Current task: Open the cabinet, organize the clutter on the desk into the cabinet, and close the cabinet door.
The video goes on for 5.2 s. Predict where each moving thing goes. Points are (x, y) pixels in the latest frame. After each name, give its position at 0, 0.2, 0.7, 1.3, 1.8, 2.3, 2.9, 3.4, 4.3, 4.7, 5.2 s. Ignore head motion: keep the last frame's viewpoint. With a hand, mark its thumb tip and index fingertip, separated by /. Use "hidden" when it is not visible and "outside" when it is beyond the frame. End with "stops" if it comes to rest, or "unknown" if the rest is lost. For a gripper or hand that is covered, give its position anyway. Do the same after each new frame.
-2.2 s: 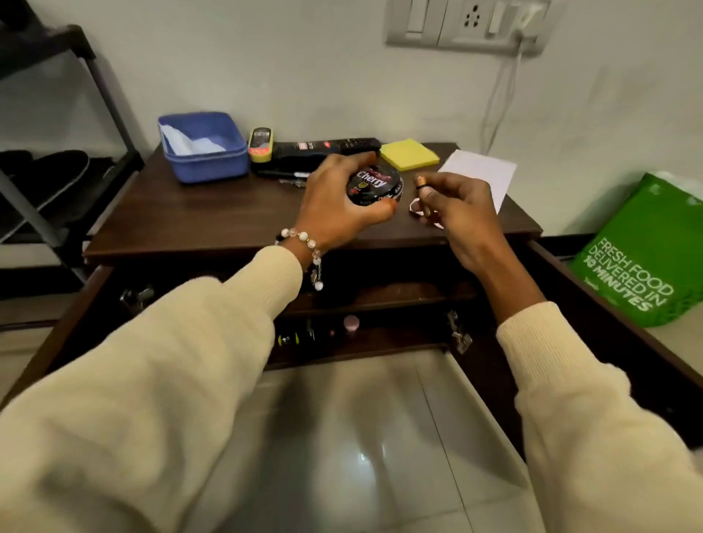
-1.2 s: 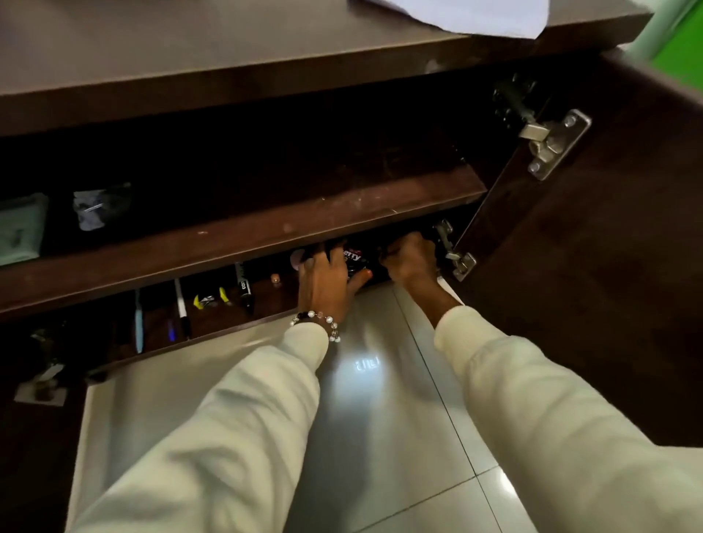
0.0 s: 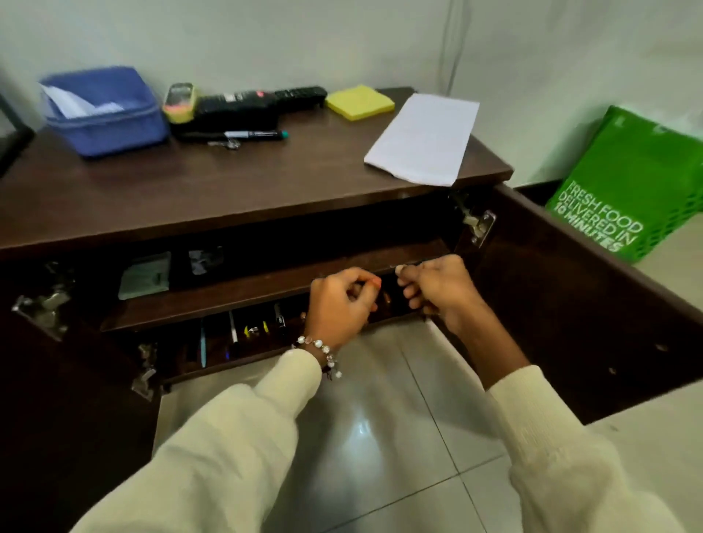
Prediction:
yellow sticky note pad: (359, 102) (359, 102) (359, 102) (380, 120) (370, 116) (357, 252) (319, 259) (322, 239) stops
white paper envelope: (425, 138) (425, 138) (423, 140) (456, 132) (467, 139) (486, 290) (410, 274) (390, 241) (379, 236) (361, 237) (361, 237)
left hand: (373, 280)/(380, 284) (346, 198)/(352, 209) (356, 110)/(343, 97) (379, 139)/(365, 126) (380, 138)/(339, 101) (355, 299)/(324, 222) (329, 288)/(301, 252) (317, 259)/(302, 218) (322, 260)/(313, 221) (316, 261)/(322, 255) (154, 142)/(162, 138)
right hand: (397, 264)/(399, 282) (439, 183)/(448, 215) (434, 111)/(473, 116) (481, 117)/(500, 109) (495, 119)/(508, 108) (502, 264)/(503, 250) (429, 243)/(425, 228) (428, 196)/(408, 206) (385, 232)/(381, 221) (360, 231)/(361, 243) (287, 117)/(291, 111)

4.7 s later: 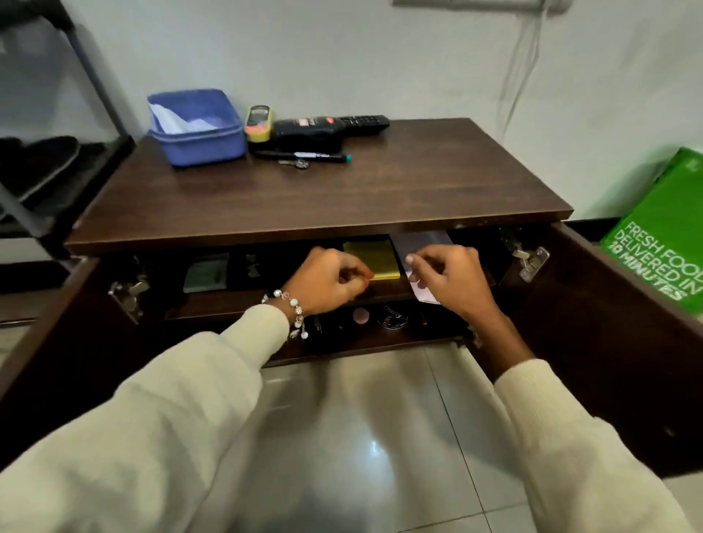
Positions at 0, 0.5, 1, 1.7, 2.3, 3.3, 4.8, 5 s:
black marker pen with teal end: (304, 156) (304, 156) (299, 153) (377, 88) (330, 315) hidden (337, 272) (337, 272)
small silver key: (295, 164) (295, 164) (295, 164) (284, 244) (273, 321) hidden hidden hidden
black liquid shoe polish bottle: (308, 132) (308, 132) (308, 132) (308, 132) (308, 132) (308, 132) (308, 132) (321, 127)
left hand: (364, 279)/(371, 274) (238, 160)/(244, 156) (247, 163)/(244, 161) (281, 163)/(272, 157) (272, 308)/(271, 316) (293, 258)/(284, 249) (303, 137)/(302, 86) (308, 141)/(307, 102)
right hand: (410, 255)/(410, 266) (355, 143)/(359, 138) (343, 156)/(333, 152) (398, 135)/(391, 130) (360, 347)/(357, 350) (327, 274)/(343, 276) (359, 138)/(364, 94) (358, 135)/(361, 112)

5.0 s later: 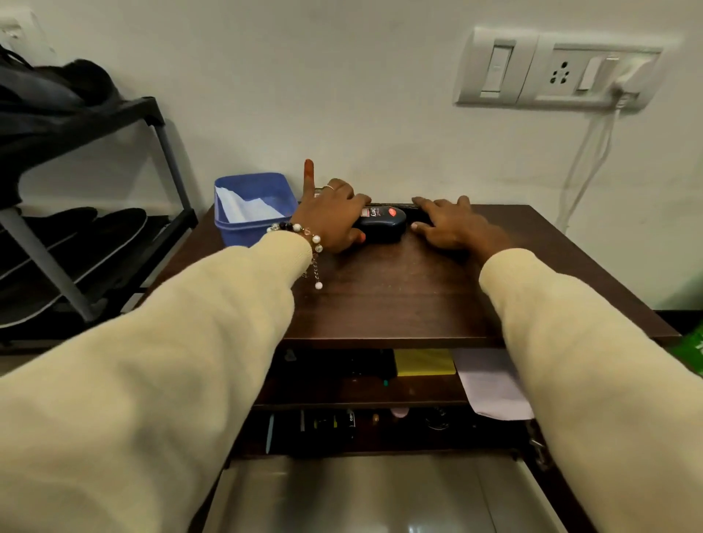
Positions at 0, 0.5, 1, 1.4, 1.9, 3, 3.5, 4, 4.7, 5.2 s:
black liquid shoe polish bottle: (379, 220) (375, 234) (257, 416) (258, 391) (291, 355) (330, 347) stops
black remote control: (412, 213) (437, 230) (362, 449) (334, 413) (343, 359) (368, 354) (363, 355) (362, 364) stops
left hand: (364, 231)/(366, 194) (378, 256)/(352, 219) (274, 460)/(255, 397) (274, 412)/(236, 393) (310, 362)/(299, 367) (353, 371)/(317, 388) (331, 387)/(298, 356) (317, 389)/(311, 363) (226, 249)/(229, 244) (236, 248)/(241, 244)
right hand: (414, 224)/(417, 201) (458, 237)/(456, 245) (423, 492)/(389, 475) (350, 427)/(342, 434) (350, 365)/(352, 347) (369, 368)/(373, 374) (349, 374)/(370, 381) (358, 383)/(373, 396) (319, 242)/(312, 196) (322, 227)/(332, 210)

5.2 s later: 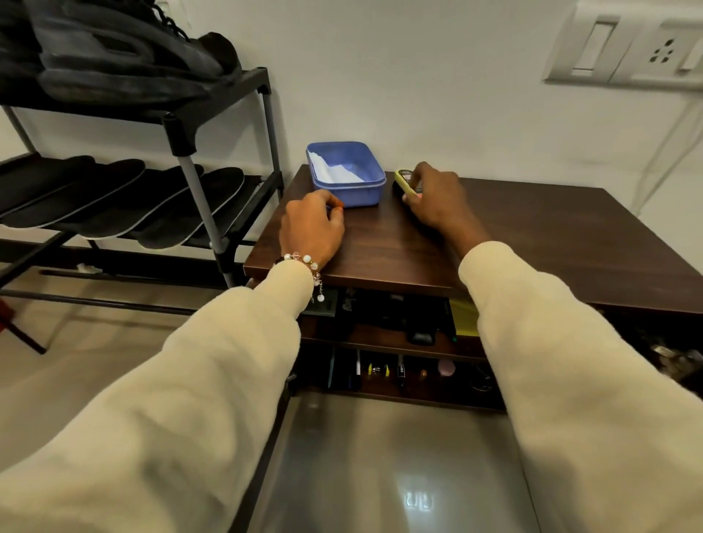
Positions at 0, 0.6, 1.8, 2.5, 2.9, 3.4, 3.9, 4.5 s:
yellow shoe brush with black bristles: (405, 186) (513, 412) hidden (555, 403) (555, 403) hidden hidden hidden
dark brown wooden cabinet door: (676, 463) (676, 463) (676, 463) (676, 463) outside (656, 512) (573, 400) (596, 405)
left hand: (336, 204)/(338, 202) (441, 351)/(446, 371) (481, 401)/(487, 395) (525, 420)/(543, 425) outside outside (495, 350)/(495, 325) (333, 320)/(340, 317)
right hand: (405, 193)/(413, 178) (523, 439)/(504, 410) (547, 392)/(541, 388) (650, 411)/(645, 435) outside outside (535, 348)/(531, 327) (371, 382)/(364, 383)

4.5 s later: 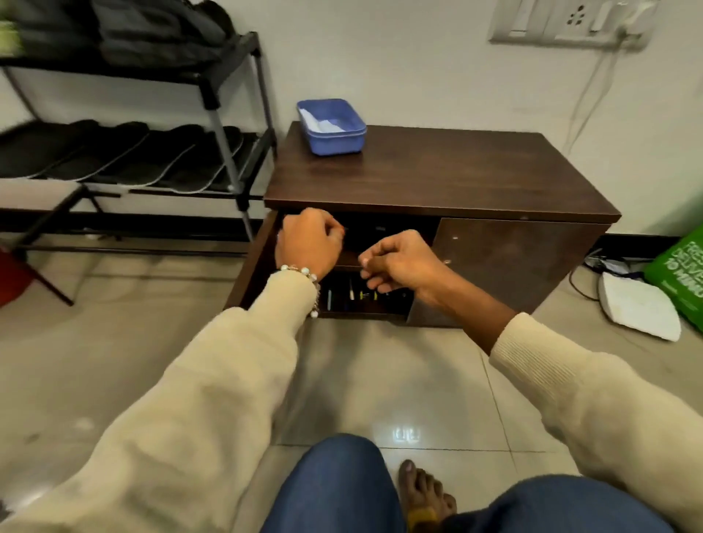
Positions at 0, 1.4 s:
dark brown wooden cabinet door: (253, 269) (353, 273)
left hand: (337, 226)/(341, 226) (348, 247)/(362, 230)
right hand: (366, 264)/(362, 265) (421, 241)/(418, 230)

